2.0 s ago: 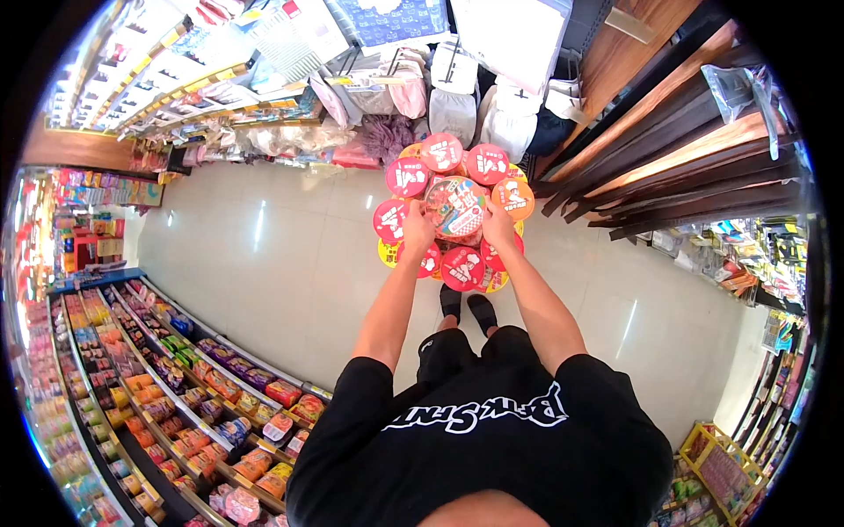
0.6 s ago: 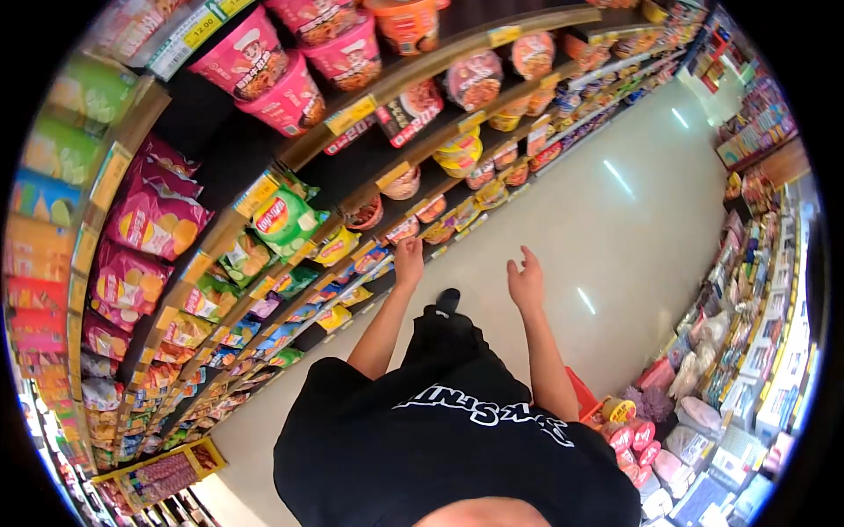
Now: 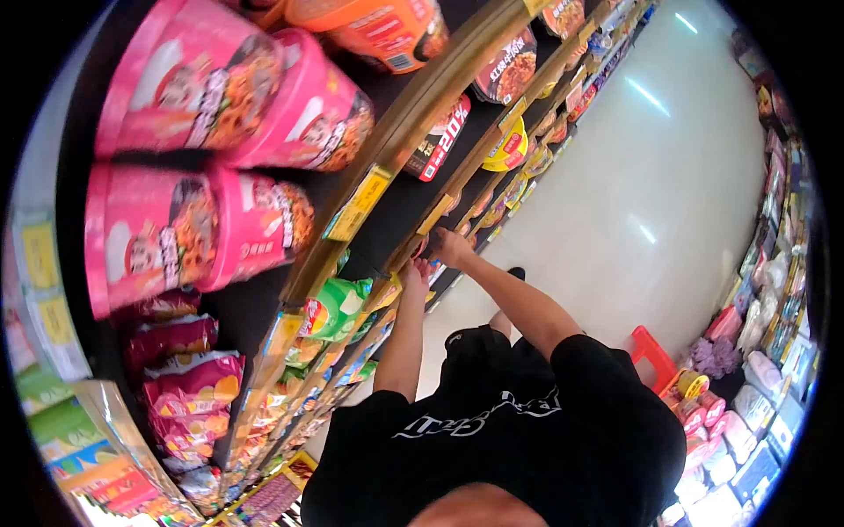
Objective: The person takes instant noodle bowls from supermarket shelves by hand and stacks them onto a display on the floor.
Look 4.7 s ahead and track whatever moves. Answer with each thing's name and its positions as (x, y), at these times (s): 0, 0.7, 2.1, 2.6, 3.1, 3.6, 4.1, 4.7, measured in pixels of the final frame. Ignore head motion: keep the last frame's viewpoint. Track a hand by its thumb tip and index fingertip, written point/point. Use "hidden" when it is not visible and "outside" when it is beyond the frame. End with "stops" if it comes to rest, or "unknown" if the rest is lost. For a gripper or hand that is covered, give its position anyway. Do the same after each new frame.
left hand: (402, 252)/(416, 255) (413, 263)/(422, 261) (479, 251)/(487, 257) (559, 243)/(569, 262) (539, 250)/(556, 266) (510, 231)/(525, 245) (538, 204)/(541, 216) (771, 284)/(768, 298)
right hand: (434, 247)/(437, 232) (434, 251)/(439, 248) (539, 272)/(543, 259) (699, 345)/(701, 317) unknown

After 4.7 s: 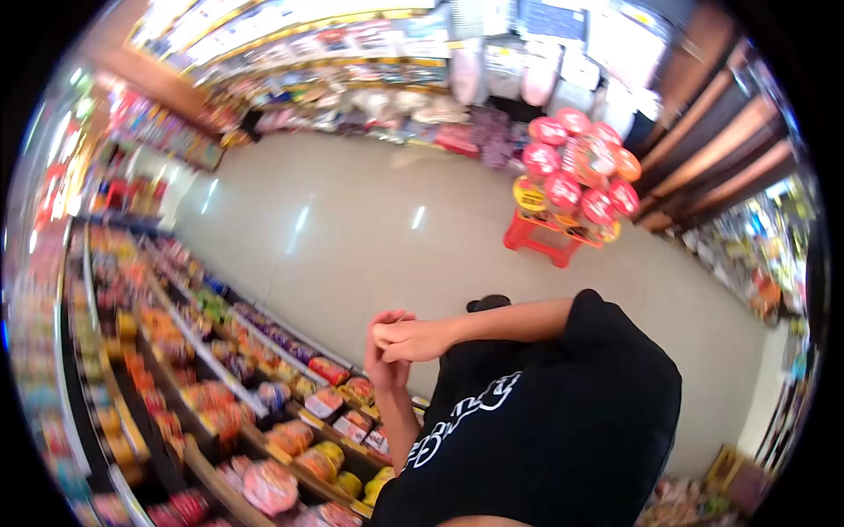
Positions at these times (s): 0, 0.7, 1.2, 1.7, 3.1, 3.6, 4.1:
black spicy chicken noodle bowl: hidden hidden hidden (102, 302) (102, 302) (97, 296) (99, 274)
left hand: (372, 334)/(388, 314) (332, 208)/(341, 204) (226, 206)/(230, 205) (177, 203)/(178, 203) (105, 306)/(106, 308) (99, 289)/(101, 306) (101, 266)/(105, 279)
right hand: (385, 357)/(392, 351) (308, 212)/(304, 218) (205, 199)/(203, 211) (161, 208)/(164, 216) (98, 273)/(100, 284) (102, 282)/(99, 295) (105, 260)/(102, 272)

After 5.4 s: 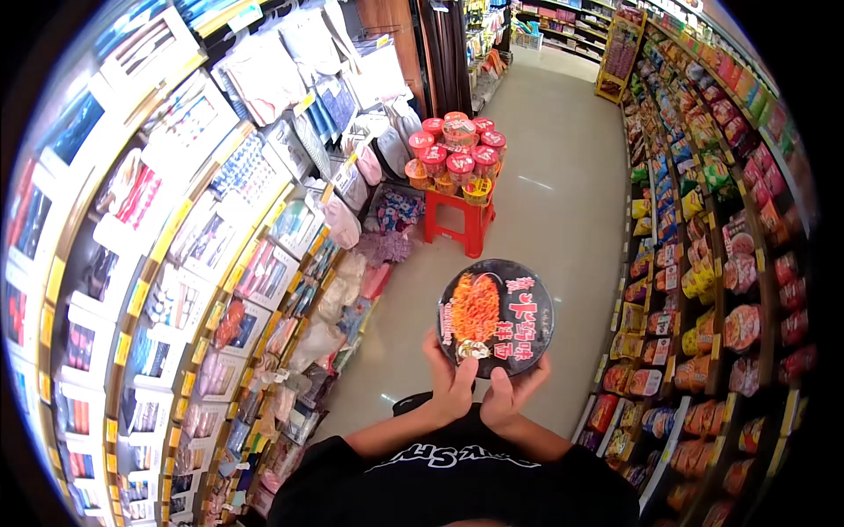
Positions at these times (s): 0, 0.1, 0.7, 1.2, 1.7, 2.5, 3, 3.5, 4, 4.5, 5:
black spicy chicken noodle bowl: (496, 316) (481, 272) (464, 122) (483, 82) (480, 82) (469, 103) stops
left hand: (471, 359)/(444, 322) (460, 314)/(432, 284) (446, 143)/(438, 133) (465, 86)/(460, 87) (464, 83)/(461, 82) (455, 102)/(453, 103) (456, 105)/(454, 106) (455, 100)/(452, 100) (476, 108)/(475, 111) (565, 256)/(564, 262) (544, 443)/(537, 446)
right hand: (499, 371)/(536, 340) (489, 324)/(523, 293) (467, 145)/(489, 134) (494, 92)/(501, 90) (490, 91)/(493, 93) (478, 109)/(480, 113) (479, 112)/(480, 115) (481, 109)/(485, 114) (495, 134)/(500, 142) (548, 274)/(550, 283) (538, 452)/(542, 457)

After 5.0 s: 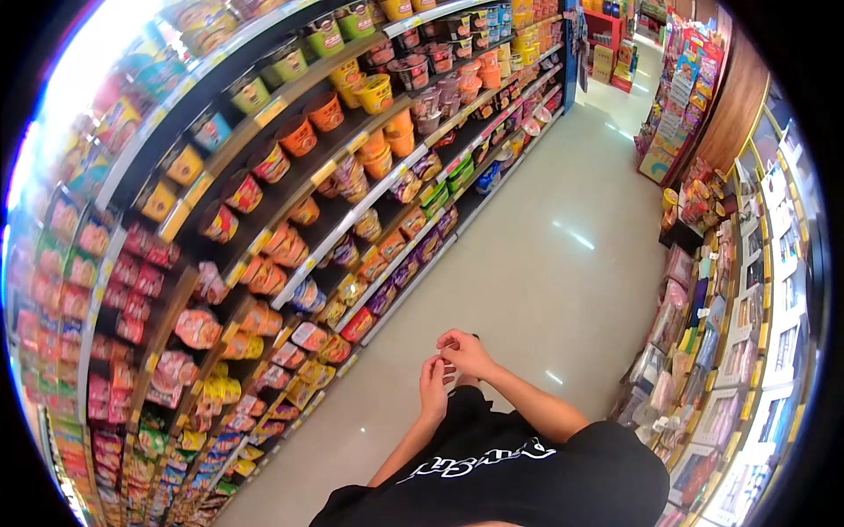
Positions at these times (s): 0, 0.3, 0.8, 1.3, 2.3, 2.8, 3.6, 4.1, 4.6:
black spicy chicken noodle bowl: (414, 71) (414, 71) (414, 71) (407, 71) (356, 189) (345, 449) outside outside outside
left hand: (437, 361)/(443, 357) (441, 249)/(448, 252) (428, 114)/(429, 116) (407, 68)/(393, 75) (401, 193)/(379, 219) (381, 429)/(393, 463) outside outside outside
right hand: (445, 353)/(441, 344) (452, 241)/(448, 235) (456, 124)/(456, 116) (428, 64)/(430, 62) (383, 168)/(358, 155) (346, 414)/(314, 417) outside outside outside

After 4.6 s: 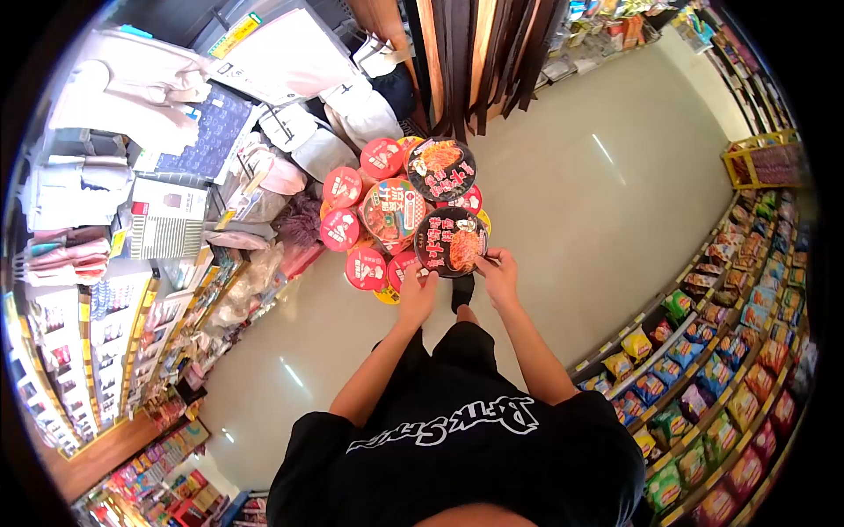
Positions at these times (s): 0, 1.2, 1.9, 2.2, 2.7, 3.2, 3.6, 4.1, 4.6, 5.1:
left hand: (434, 273)/(425, 264) (431, 265)/(420, 258) (360, 354)/(349, 347) (322, 454)/(319, 447) (317, 513)/(318, 509) outside outside outside outside outside
right hand: (478, 256)/(484, 252) (476, 250)/(482, 241) (409, 319)/(419, 316) (319, 422)/(324, 417) (303, 497)/(302, 491) (273, 523)/(272, 519) outside outside outside outside

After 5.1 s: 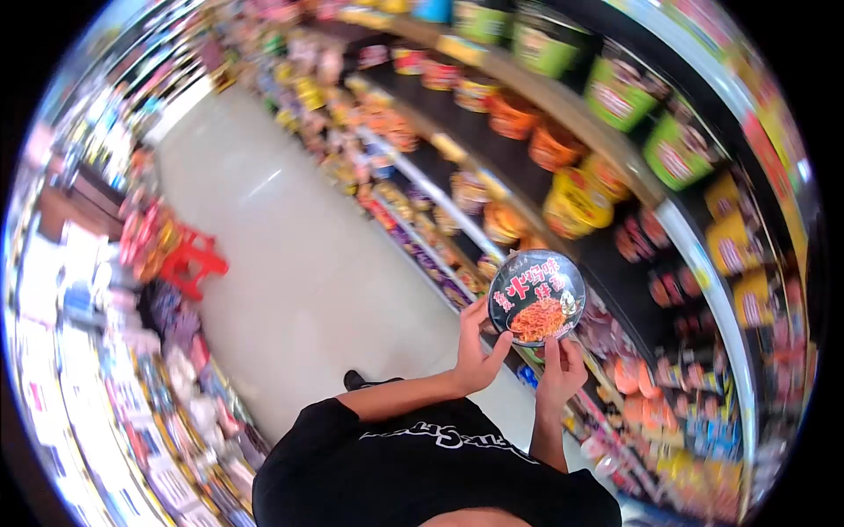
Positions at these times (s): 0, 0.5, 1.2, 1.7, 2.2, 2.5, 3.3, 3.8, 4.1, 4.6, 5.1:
black spicy chicken noodle bowl: (537, 298) (216, 289) (116, 254) (101, 244) (107, 233) (113, 229) (116, 229) (116, 230) (115, 228) (116, 230) (108, 220)
left hand: (509, 335)/(492, 301) (207, 329)/(186, 323) (113, 267)/(105, 271) (99, 254)/(94, 257) (104, 243)/(101, 243) (110, 239)/(108, 239) (111, 239)/(110, 238) (111, 240)/(110, 239) (111, 239)/(110, 238) (109, 238)/(110, 238) (103, 229)/(102, 231)
right hand: (551, 342)/(553, 337) (225, 303)/(226, 297) (124, 248)/(128, 246) (106, 235)/(108, 232) (109, 228)/(112, 227) (113, 225)/(117, 224) (115, 226)/(118, 226) (115, 227)/(120, 226) (114, 228)/(119, 227) (116, 226)/(123, 225) (127, 217)/(132, 215)

